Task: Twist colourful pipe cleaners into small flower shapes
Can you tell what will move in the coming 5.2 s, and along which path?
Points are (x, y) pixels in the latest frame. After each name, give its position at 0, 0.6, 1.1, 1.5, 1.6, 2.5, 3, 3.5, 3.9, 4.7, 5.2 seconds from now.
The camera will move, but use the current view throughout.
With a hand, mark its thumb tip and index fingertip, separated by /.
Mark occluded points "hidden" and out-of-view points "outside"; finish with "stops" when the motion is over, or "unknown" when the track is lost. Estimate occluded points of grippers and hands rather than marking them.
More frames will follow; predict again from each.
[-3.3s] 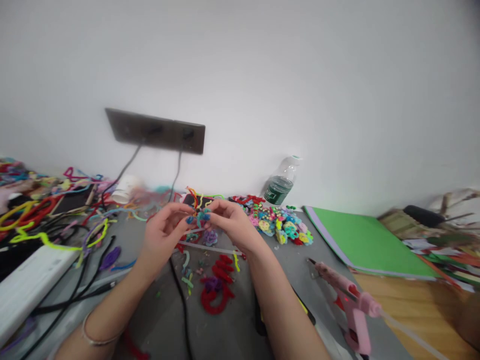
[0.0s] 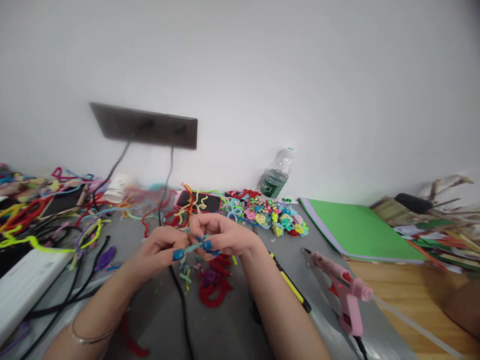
small teal pipe cleaner flower: (193, 247) (197, 218) (204, 227) (199, 218) (199, 218) (192, 213) (187, 213) (187, 208) (190, 211) (192, 215) (193, 215)
left hand: (186, 251)/(166, 261) (189, 231)/(175, 248) (199, 229)/(202, 219) (199, 223)/(195, 221) (199, 222)/(194, 220) (195, 215)/(193, 211) (187, 216)/(185, 209) (184, 215)/(180, 207) (186, 217)/(186, 210) (186, 222)/(189, 216) (191, 221)/(192, 209)
right hand: (202, 247)/(201, 239) (203, 209)/(200, 206) (203, 220)/(207, 210) (199, 215)/(201, 213) (200, 215)/(201, 212) (202, 212)/(193, 206) (198, 212)/(188, 218) (200, 207)/(192, 206) (187, 209)/(194, 214) (188, 220)/(190, 224) (197, 215)/(197, 223)

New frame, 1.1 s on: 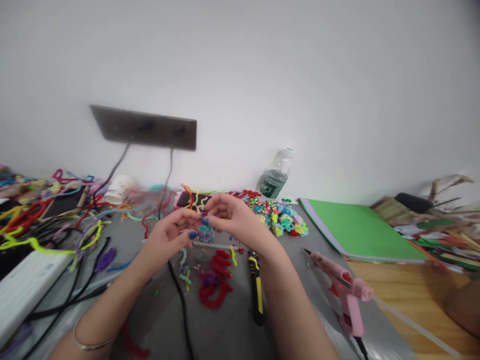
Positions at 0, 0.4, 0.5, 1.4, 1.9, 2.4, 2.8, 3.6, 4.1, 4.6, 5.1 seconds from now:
small teal pipe cleaner flower: (203, 228) (198, 219) (199, 219) (191, 214) (187, 214) (187, 209) (189, 212) (192, 216) (192, 216) stops
left hand: (199, 230)/(201, 220) (199, 224)/(194, 222) (199, 223)/(194, 221) (194, 216)/(193, 212) (187, 217)/(184, 210) (183, 216)/(179, 208) (185, 218)/(186, 211) (186, 223)/(189, 217) (190, 222)/(191, 210) (188, 222)/(190, 219) (190, 221)/(191, 220)
right hand: (203, 221)/(207, 211) (199, 216)/(201, 213) (200, 216)/(200, 213) (201, 213)/(193, 207) (198, 212)/(187, 219) (199, 207)/(191, 207) (186, 210)/(194, 215) (188, 221)/(190, 225) (196, 216)/(196, 224) (192, 219)/(193, 226) (193, 219)/(193, 228)

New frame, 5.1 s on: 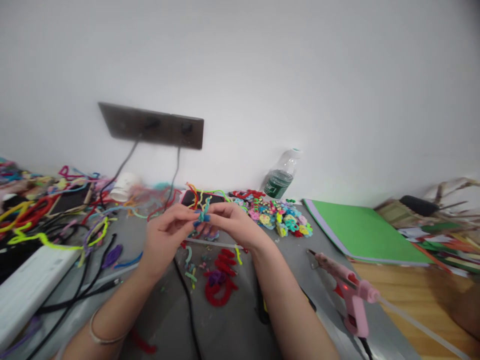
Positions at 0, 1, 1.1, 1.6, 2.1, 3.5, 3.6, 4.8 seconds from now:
small teal pipe cleaner flower: (203, 217) (207, 220) (207, 219) (205, 222) (208, 227) (210, 234) (211, 234) (205, 219)
left hand: (197, 219)/(198, 218) (199, 226)/(201, 225) (199, 224)/(200, 224) (202, 223)/(199, 224) (206, 228)/(202, 230) (202, 234)/(208, 235) (202, 234)/(208, 234) (197, 221)/(199, 225)
right hand: (202, 218)/(200, 226) (206, 222)/(209, 231) (207, 219)/(213, 228) (206, 225)/(206, 223) (207, 232)/(211, 227) (210, 233)/(210, 229) (210, 234)/(209, 228) (208, 220)/(203, 216)

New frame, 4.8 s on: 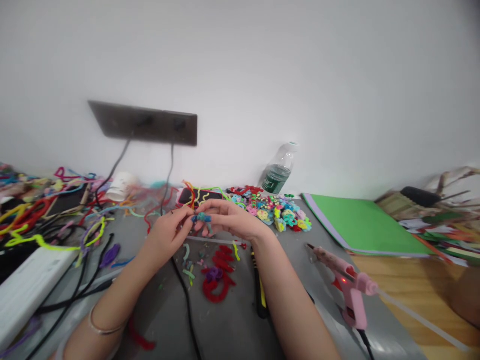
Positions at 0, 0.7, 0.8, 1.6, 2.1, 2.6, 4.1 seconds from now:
small teal pipe cleaner flower: (201, 217) (196, 212) (195, 214) (196, 210) (199, 211) (200, 216) (190, 224)
left hand: (193, 219)/(195, 223) (190, 217)/(190, 223) (190, 216)/(188, 227) (190, 217)/(198, 212) (188, 211)/(190, 209) (196, 219)/(192, 215) (192, 227)/(183, 229)
right hand: (203, 218)/(198, 214) (199, 214)/(198, 210) (194, 217)/(193, 212) (191, 211)/(192, 207) (200, 213)/(193, 208) (200, 217)/(203, 214) (190, 215)/(206, 226)

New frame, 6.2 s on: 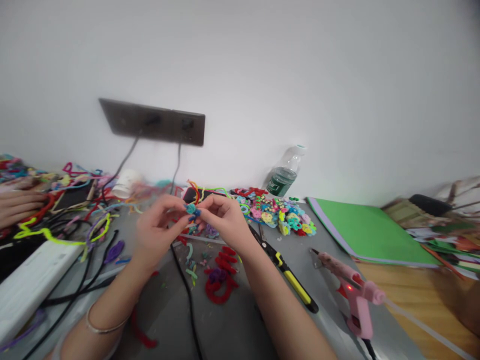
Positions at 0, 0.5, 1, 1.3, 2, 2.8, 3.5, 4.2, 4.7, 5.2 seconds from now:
small teal pipe cleaner flower: (192, 209) (187, 206) (195, 207) (195, 209) (195, 206) (205, 217) (201, 214) (204, 216) (201, 215) (199, 208)
left hand: (190, 215)/(185, 213) (189, 207)/(181, 211) (192, 211)/(192, 216) (192, 213)/(192, 221) (188, 204)/(194, 216) (198, 219)/(200, 219) (194, 216)/(194, 218) (199, 224)/(203, 226) (199, 215)/(196, 215) (199, 210)/(194, 204)
right hand: (193, 210)/(198, 213) (190, 206)/(194, 209) (197, 207)/(201, 209) (194, 211)/(200, 211) (197, 206)/(203, 209) (206, 219)/(205, 218) (203, 215)/(201, 215) (207, 217)/(204, 221) (207, 211)/(203, 214) (205, 203)/(203, 205)

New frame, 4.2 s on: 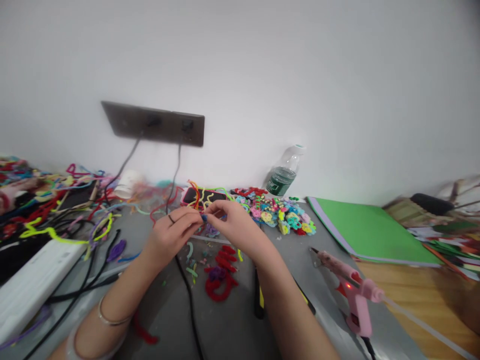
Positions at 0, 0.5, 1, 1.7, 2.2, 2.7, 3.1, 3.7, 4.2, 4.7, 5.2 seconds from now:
small teal pipe cleaner flower: (203, 215) (201, 214) (199, 207) (204, 213) (205, 221) (205, 226) (201, 216) (201, 212) (206, 216) (212, 226) (210, 226)
left hand: (199, 223)/(203, 225) (199, 214)/(196, 214) (199, 209)/(194, 203) (200, 216)/(200, 214) (201, 225)/(200, 225) (202, 228)/(202, 228) (203, 217)/(198, 218) (200, 211)/(199, 208) (203, 219)/(202, 217) (206, 228)/(208, 229) (204, 227)/(207, 229)
right hand: (207, 217)/(203, 220) (206, 210)/(202, 213) (205, 203)/(202, 204) (207, 211)/(207, 214) (208, 222)/(204, 224) (211, 225)/(208, 227) (205, 219)/(207, 217) (204, 213)/(202, 213) (210, 216)/(206, 218) (217, 226)/(210, 227) (215, 227)/(215, 230)

